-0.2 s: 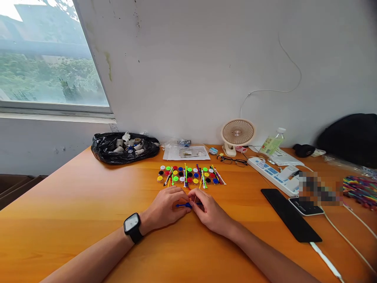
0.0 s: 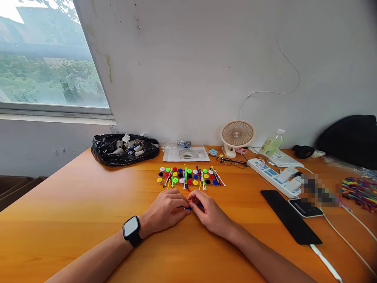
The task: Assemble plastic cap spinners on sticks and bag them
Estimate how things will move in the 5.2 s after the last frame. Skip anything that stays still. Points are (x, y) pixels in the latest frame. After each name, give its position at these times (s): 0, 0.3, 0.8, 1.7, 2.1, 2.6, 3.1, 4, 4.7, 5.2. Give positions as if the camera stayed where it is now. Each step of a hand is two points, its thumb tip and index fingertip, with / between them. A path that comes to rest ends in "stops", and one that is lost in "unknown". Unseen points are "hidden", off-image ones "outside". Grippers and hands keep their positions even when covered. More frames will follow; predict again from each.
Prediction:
yellow plastic cap: (159, 180) (159, 180) (159, 180) (159, 180) (160, 179) (157, 189) (154, 211) stops
yellow arrow stick: (169, 182) (169, 182) (169, 182) (169, 182) (169, 182) (169, 182) (169, 182) (168, 185) (163, 175) (154, 165)
left hand: (190, 210)/(192, 211) (189, 213)/(188, 213) (190, 220)/(187, 212) (153, 169)/(154, 168) (158, 176)/(159, 177) (160, 173)/(158, 179) (164, 173)/(162, 180) (168, 182)/(172, 181) (168, 175)/(167, 179) (156, 167)/(154, 170)
right hand: (191, 202)/(189, 203) (191, 202)/(189, 204) (196, 195)/(195, 193) (209, 179)/(209, 186) (203, 187)/(205, 192) (202, 188)/(204, 194) (201, 191)/(202, 197) (199, 194)/(202, 202) (197, 197)/(202, 206) (192, 212)/(185, 201)

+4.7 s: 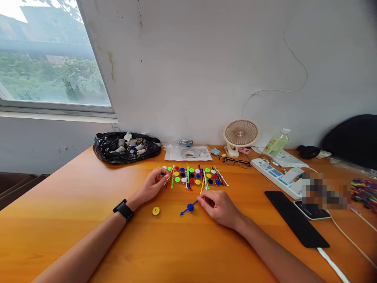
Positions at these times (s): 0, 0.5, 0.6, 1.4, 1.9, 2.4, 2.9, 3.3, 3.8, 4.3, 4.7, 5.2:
blue arrow stick: (190, 208) (190, 208) (185, 212) (225, 193) stops
yellow plastic cap: (156, 211) (156, 211) (156, 211) (168, 210) (184, 204) (190, 203) stops
yellow arrow stick: (165, 175) (156, 164) (155, 166) (178, 194) (186, 203) (191, 199) (192, 202) (193, 202) (193, 202) (190, 204) stops
left hand: (170, 175)/(169, 179) (158, 166)/(156, 170) (156, 166)/(153, 170) (169, 212)/(168, 207) (187, 206)/(185, 204) (185, 202)/(188, 201) (183, 206)/(187, 207) (185, 207)/(191, 208) (189, 214)/(191, 209) (167, 177)/(169, 175) (166, 178)/(163, 177) (167, 182)/(168, 183)
right hand: (199, 198)/(204, 206) (194, 213)/(188, 201) (191, 225)/(182, 206) (201, 205)/(193, 197) (192, 204)/(189, 205) (198, 201)/(198, 203) (201, 205)/(201, 209) (198, 204)/(201, 209) (197, 202)/(198, 203) (204, 187)/(204, 188) (202, 193)/(202, 191) (200, 197)/(202, 201)

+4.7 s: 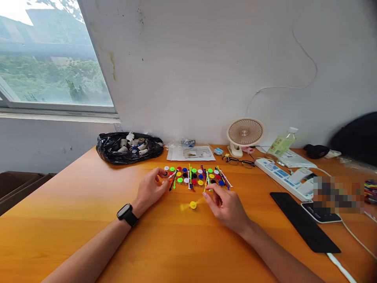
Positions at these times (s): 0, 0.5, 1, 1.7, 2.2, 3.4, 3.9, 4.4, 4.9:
yellow arrow stick: (193, 205) (193, 205) (193, 205) (193, 205) (192, 205) (245, 213) stops
black plastic cap: (165, 173) (165, 173) (165, 173) (165, 173) (165, 173) (165, 173) (165, 173) (165, 175) (195, 208)
black arrow stick: (172, 184) (172, 184) (172, 184) (172, 182) (162, 171) (158, 172) (163, 164) (165, 168) (196, 199)
white arrow stick: (170, 176) (173, 176) (162, 163) (156, 170) stops
left hand: (168, 179)/(166, 177) (170, 183)/(171, 183) (161, 171)/(161, 171) (169, 183)/(168, 185) (162, 176)/(158, 179) (157, 178)/(158, 174) (160, 174)/(166, 171) (165, 175)/(167, 172) (194, 213)/(197, 208)
right hand: (206, 195)/(206, 193) (203, 198)/(205, 203) (202, 201)/(206, 208) (202, 201)/(206, 209) (202, 204)/(200, 203) (215, 201)/(213, 206) (206, 206)/(209, 213) (204, 206)/(208, 214) (203, 198)/(199, 193)

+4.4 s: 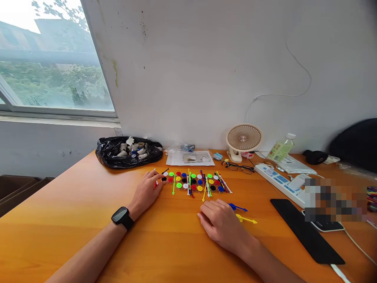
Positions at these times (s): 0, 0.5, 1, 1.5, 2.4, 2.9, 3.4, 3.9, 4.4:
black plastic cap: (164, 179) (194, 215) (191, 211) (191, 211) stops
black arrow stick: (164, 172) (195, 205) (190, 207) (189, 211) (193, 213) stops
red arrow stick: (156, 184) (156, 184) (156, 184) (156, 184) (156, 184) (156, 184) (153, 178) (156, 176) (159, 174)
left hand: (164, 179)/(166, 177) (193, 219)/(196, 214) (190, 216)/(195, 201) (192, 218)/(195, 210) (194, 220)/(194, 220) (183, 198)/(186, 192) (157, 179)/(156, 175) (153, 179)/(155, 175) (158, 174)/(162, 172)
right hand: (203, 213)/(207, 221) (203, 203)/(198, 198) (200, 206)/(199, 212) (196, 207)/(196, 214) (200, 212)/(194, 212) (203, 202)/(195, 207) (199, 203)/(200, 210) (199, 203)/(201, 212) (200, 204)/(202, 213)

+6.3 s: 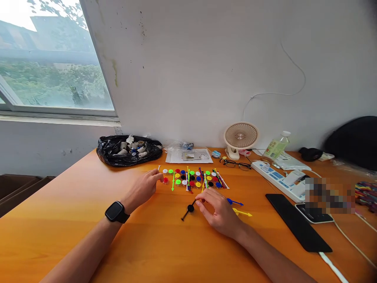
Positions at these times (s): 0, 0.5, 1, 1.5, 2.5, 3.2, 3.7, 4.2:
black arrow stick: (189, 209) (189, 209) (190, 208) (189, 209) hidden (225, 199) stops
red plastic cap: (166, 181) (167, 188) (173, 197) (176, 201) (193, 206) (187, 206) (187, 205) (191, 208)
red arrow stick: (162, 182) (163, 186) (168, 194) (173, 198) (186, 202) (192, 202) (203, 195) (195, 202)
left hand: (153, 180)/(162, 183) (152, 185)/(157, 189) (158, 191)/(162, 195) (162, 195)/(166, 199) (180, 201)/(184, 207) (185, 203)/(190, 204) (187, 211)/(193, 198) (190, 212)/(193, 208)
right hand: (200, 202)/(197, 202) (200, 202)/(196, 202) (199, 203)/(196, 204) (197, 207)/(194, 206) (195, 210)/(192, 207) (191, 204)/(190, 201) (210, 191)/(207, 193) (197, 202)/(194, 204)

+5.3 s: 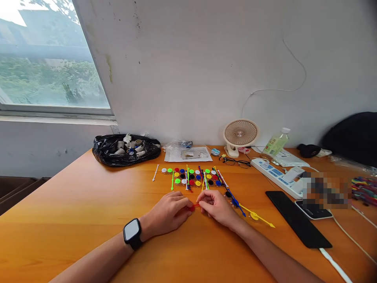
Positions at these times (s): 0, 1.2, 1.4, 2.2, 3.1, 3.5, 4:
white plastic cap: (164, 170) (164, 170) (164, 170) (164, 170) (164, 170) (164, 170) (160, 177)
left hand: (190, 212)/(194, 211) (159, 174)/(160, 167) (157, 176)/(157, 168) (155, 175)/(155, 177) (157, 174)/(160, 174) (157, 175)/(160, 175) (152, 176)/(156, 177)
right hand: (199, 204)/(199, 204) (203, 187)/(204, 196) (203, 188)/(204, 197) (200, 192)/(202, 200) (198, 194)/(202, 204) stops

